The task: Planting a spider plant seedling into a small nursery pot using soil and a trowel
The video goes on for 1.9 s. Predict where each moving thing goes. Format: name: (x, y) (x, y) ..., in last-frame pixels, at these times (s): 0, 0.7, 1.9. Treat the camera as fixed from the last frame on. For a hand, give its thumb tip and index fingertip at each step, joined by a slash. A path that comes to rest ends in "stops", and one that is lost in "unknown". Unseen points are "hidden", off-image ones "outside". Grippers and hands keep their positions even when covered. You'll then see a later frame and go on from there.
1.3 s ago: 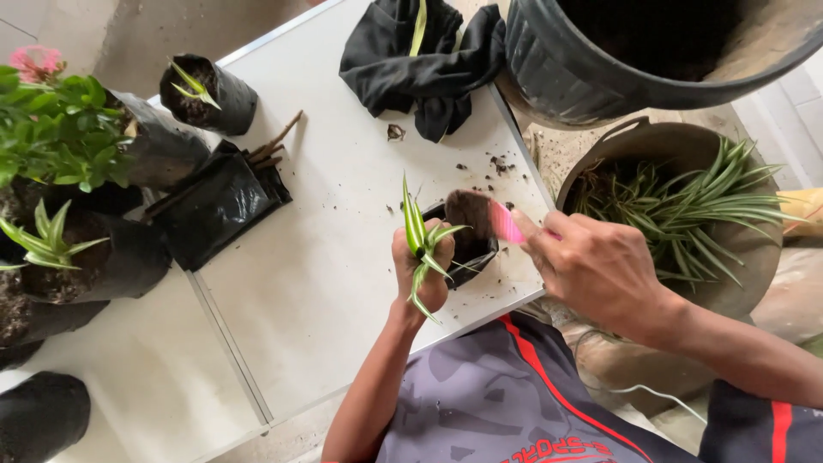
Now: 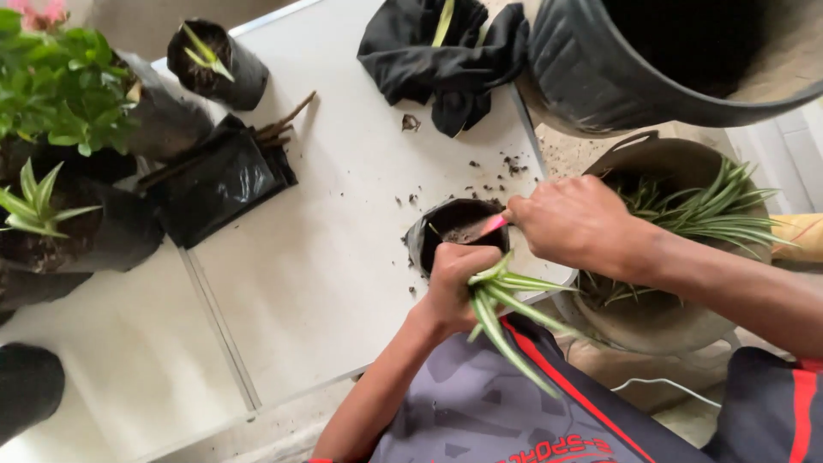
spider plant seedling: (494, 288) (520, 301) (506, 307)
left hand: (520, 287)/(490, 292) (552, 298)/(530, 292) (535, 299)/(502, 304)
right hand: (530, 202)/(530, 211) (511, 209)/(516, 222) (492, 207)/(508, 212)

